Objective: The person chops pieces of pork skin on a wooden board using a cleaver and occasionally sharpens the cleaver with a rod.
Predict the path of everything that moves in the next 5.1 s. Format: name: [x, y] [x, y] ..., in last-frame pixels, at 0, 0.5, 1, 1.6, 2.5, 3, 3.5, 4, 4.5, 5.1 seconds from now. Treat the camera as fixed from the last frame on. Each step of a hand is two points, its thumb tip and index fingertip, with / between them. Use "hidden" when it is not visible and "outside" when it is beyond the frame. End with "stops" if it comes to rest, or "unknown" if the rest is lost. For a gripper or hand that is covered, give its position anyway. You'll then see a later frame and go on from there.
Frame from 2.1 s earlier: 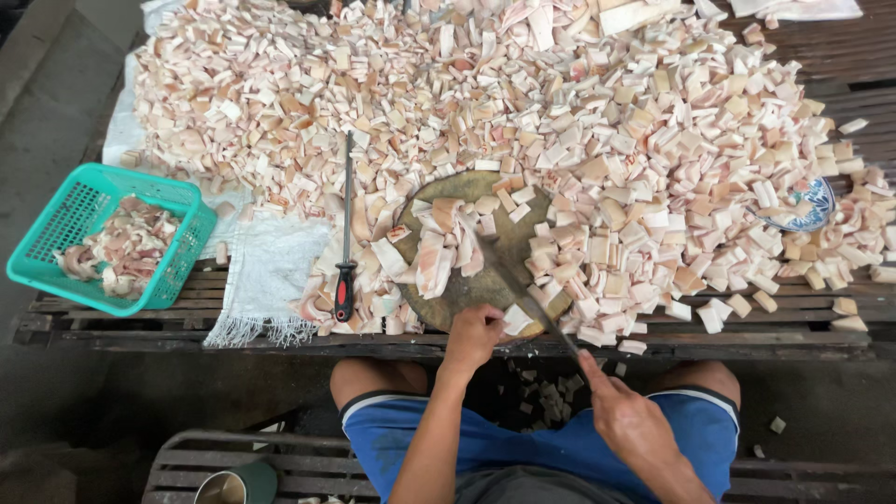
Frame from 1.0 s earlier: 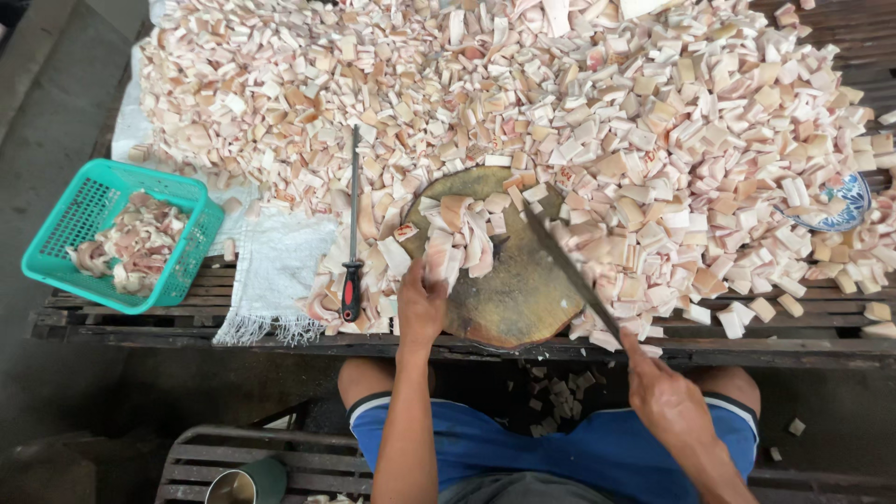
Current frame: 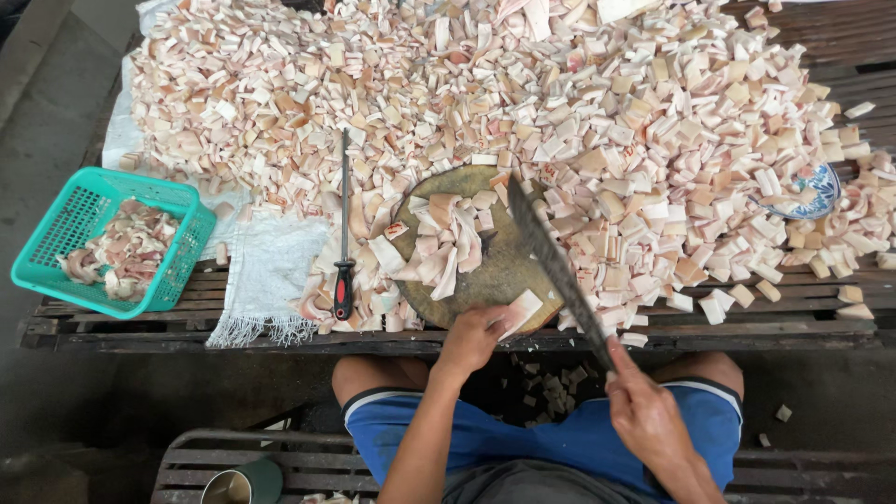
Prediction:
long dark cleaver: [567, 287] [557, 288] [554, 286] [573, 275] [561, 293] [573, 293] [563, 301] [554, 287] [550, 297] [549, 352]
white pork skin strip: [447, 274] [447, 274] [447, 274] [447, 274] [458, 270] [514, 308] [516, 309] [519, 310] [515, 311] hidden
left hand: [506, 325]/[507, 310] [487, 334]/[496, 315] [491, 329]/[502, 321] [495, 327]/[497, 329] [453, 294]/[449, 280] [503, 315]/[500, 301] [492, 324]/[507, 305] [502, 319]/[505, 311] [501, 320]/[498, 319] [475, 267]/[458, 244]
right hand: [616, 380]/[620, 334] [612, 390]/[609, 345] [611, 389]/[608, 344] [619, 392]/[630, 357] [612, 377]/[608, 335] [615, 377]/[613, 333] [598, 381]/[594, 336] [599, 389]/[598, 343] [595, 390]/[588, 345] [609, 433]/[603, 383]

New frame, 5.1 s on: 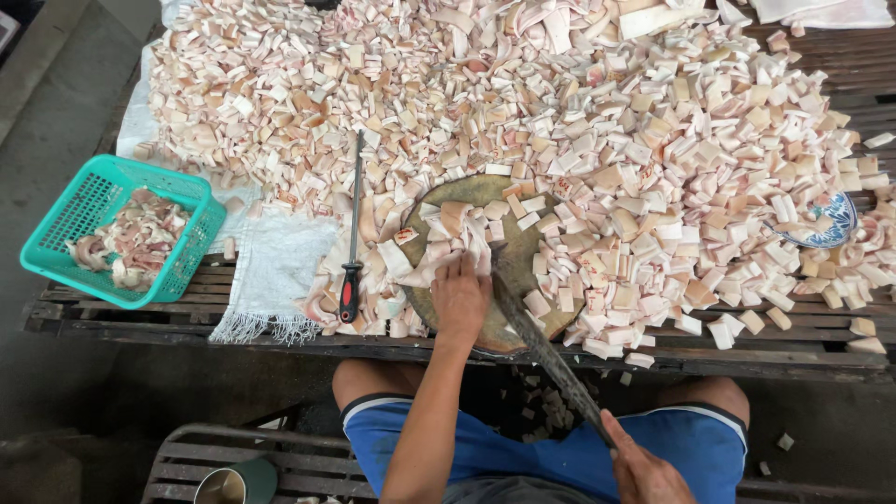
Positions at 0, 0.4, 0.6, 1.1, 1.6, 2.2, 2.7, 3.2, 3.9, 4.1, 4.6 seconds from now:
long dark cleaver: [556, 367] [579, 313] [564, 341] [574, 294] [590, 308] [597, 309] [612, 284] [565, 312] [567, 310] [582, 302] [589, 302]
long pork skin strip: [476, 246] [478, 247] [476, 249] [525, 262] [523, 336] [513, 333] [502, 330] [507, 332] [499, 334] [504, 334] [518, 328]
left hand: [485, 277]/[469, 253] [476, 259]/[461, 239] [468, 244]/[461, 232] [485, 263]/[495, 242] [496, 332]/[508, 321] [480, 349]/[488, 337] [459, 345]/[467, 335] [474, 348]/[484, 338] [481, 344]/[479, 344] [485, 343]/[481, 339] [503, 337]/[497, 331]
right hand: [613, 453]/[610, 402] [622, 416]/[624, 370] [616, 428]/[617, 380] [617, 366]/[612, 320] [625, 386]/[626, 345] [629, 395]/[632, 352] [636, 408]/[652, 374] [610, 417]/[608, 370] [618, 417]/[618, 368] [615, 415]/[626, 379] [616, 415]/[625, 381]

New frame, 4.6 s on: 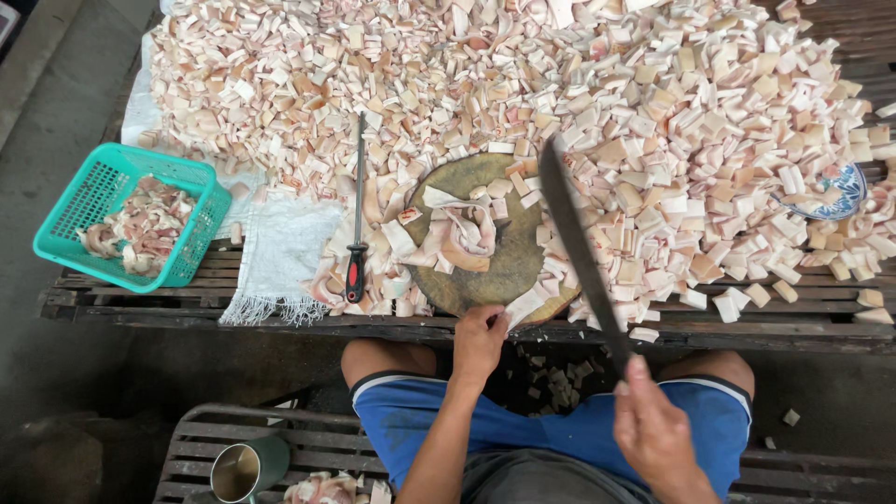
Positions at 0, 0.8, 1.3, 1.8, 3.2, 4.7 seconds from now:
long dark cleaver: [591, 277] [562, 291] [557, 300] [556, 333] [621, 237] [584, 267]
wide pinkish pork skin piece: [466, 258] [466, 258] [466, 258] [467, 254] [535, 299] [534, 300]
left hand: [506, 316]/[500, 310] [517, 314]/[509, 314] [496, 314]/[498, 294] [448, 271]/[450, 252] [521, 333]/[510, 299] [524, 318]/[513, 312]
right hand: [619, 387]/[627, 353] [619, 393]/[618, 347] [610, 401]/[605, 352] [625, 419]/[614, 374] [638, 351]/[660, 322] [628, 366]/[628, 320]

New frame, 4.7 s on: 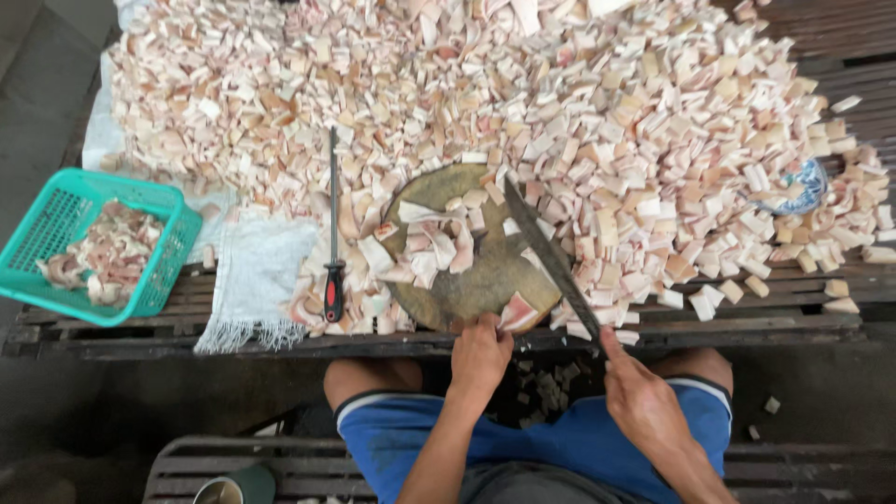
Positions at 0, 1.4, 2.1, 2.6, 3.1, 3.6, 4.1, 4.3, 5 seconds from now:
long dark cleaver: [564, 280] [535, 299] [546, 310] [587, 287] [580, 305] [624, 264] [562, 303] [597, 265] [531, 291]
thick white pork skin strip: [426, 213] [426, 213] [426, 213] [462, 211] [514, 330] [520, 318] [489, 322] stops
left hand: [507, 332]/[496, 326] [497, 335]/[485, 324] [474, 276]/[460, 256] [474, 222]/[466, 204] [494, 351]/[494, 328] [520, 340]/[524, 303] [463, 362]/[468, 332] [451, 354]/[459, 326] [461, 353]/[470, 326]
right hand: [611, 377]/[610, 332] [593, 399]/[590, 357] [616, 398]/[608, 356] [631, 368]/[630, 325] [615, 389]/[623, 345] [651, 368]/[664, 318] [604, 391]/[601, 345] [632, 383]/[650, 345] [581, 394]/[582, 353]

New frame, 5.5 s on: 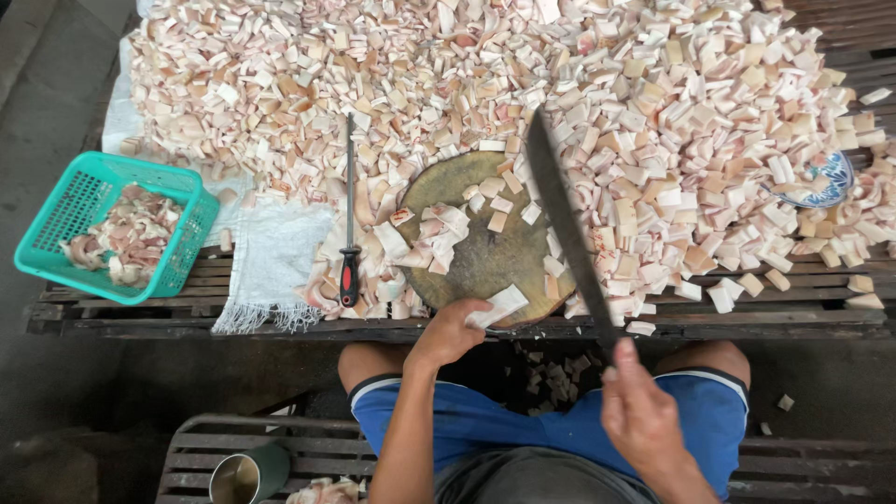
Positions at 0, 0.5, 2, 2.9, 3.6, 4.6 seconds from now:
long dark cleaver: [580, 262] [614, 254] [534, 291] [538, 263] [515, 299] [628, 178]
left hand: [479, 335]/[486, 309] [499, 328]/[507, 304] [482, 314]/[477, 303] [495, 304]/[491, 298] [504, 319]/[500, 307] [467, 231]/[439, 222]
right hand: [605, 375]/[624, 339] [638, 369]/[659, 334] [594, 379]/[584, 330] [591, 369]/[592, 333] [581, 387]/[567, 338] [666, 251]/[664, 213]

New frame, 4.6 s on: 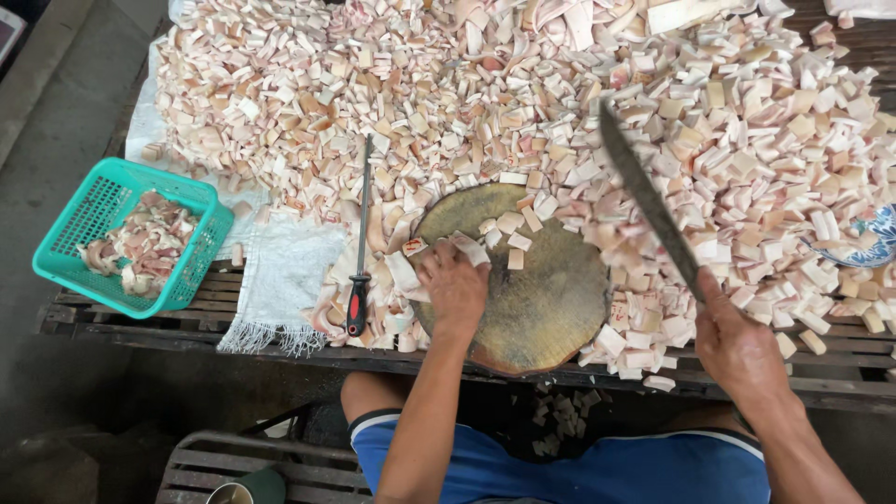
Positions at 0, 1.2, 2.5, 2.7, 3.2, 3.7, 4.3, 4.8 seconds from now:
long dark cleaver: [666, 228] [610, 321] [600, 323] [545, 352] [539, 347] [549, 350] [619, 314] [607, 320]
ragged pale pork skin strip: [466, 249] [532, 355] [531, 350] [523, 357] [520, 346] hidden hidden hidden
left hand: [486, 269]/[457, 256] [513, 359]/[519, 350] [512, 356]/[509, 342] [510, 354]/[509, 351] [502, 349]/[500, 338] [465, 289]/[460, 276] [536, 325]/[529, 321] [508, 335]/[505, 304]
right hand: [705, 312]/[706, 270] [651, 438]/[661, 395] [636, 456]/[647, 420] [612, 456]/[604, 404] [605, 448]/[596, 395] [621, 452]/[609, 399] [661, 409]/[663, 361] [651, 413]/[652, 367]

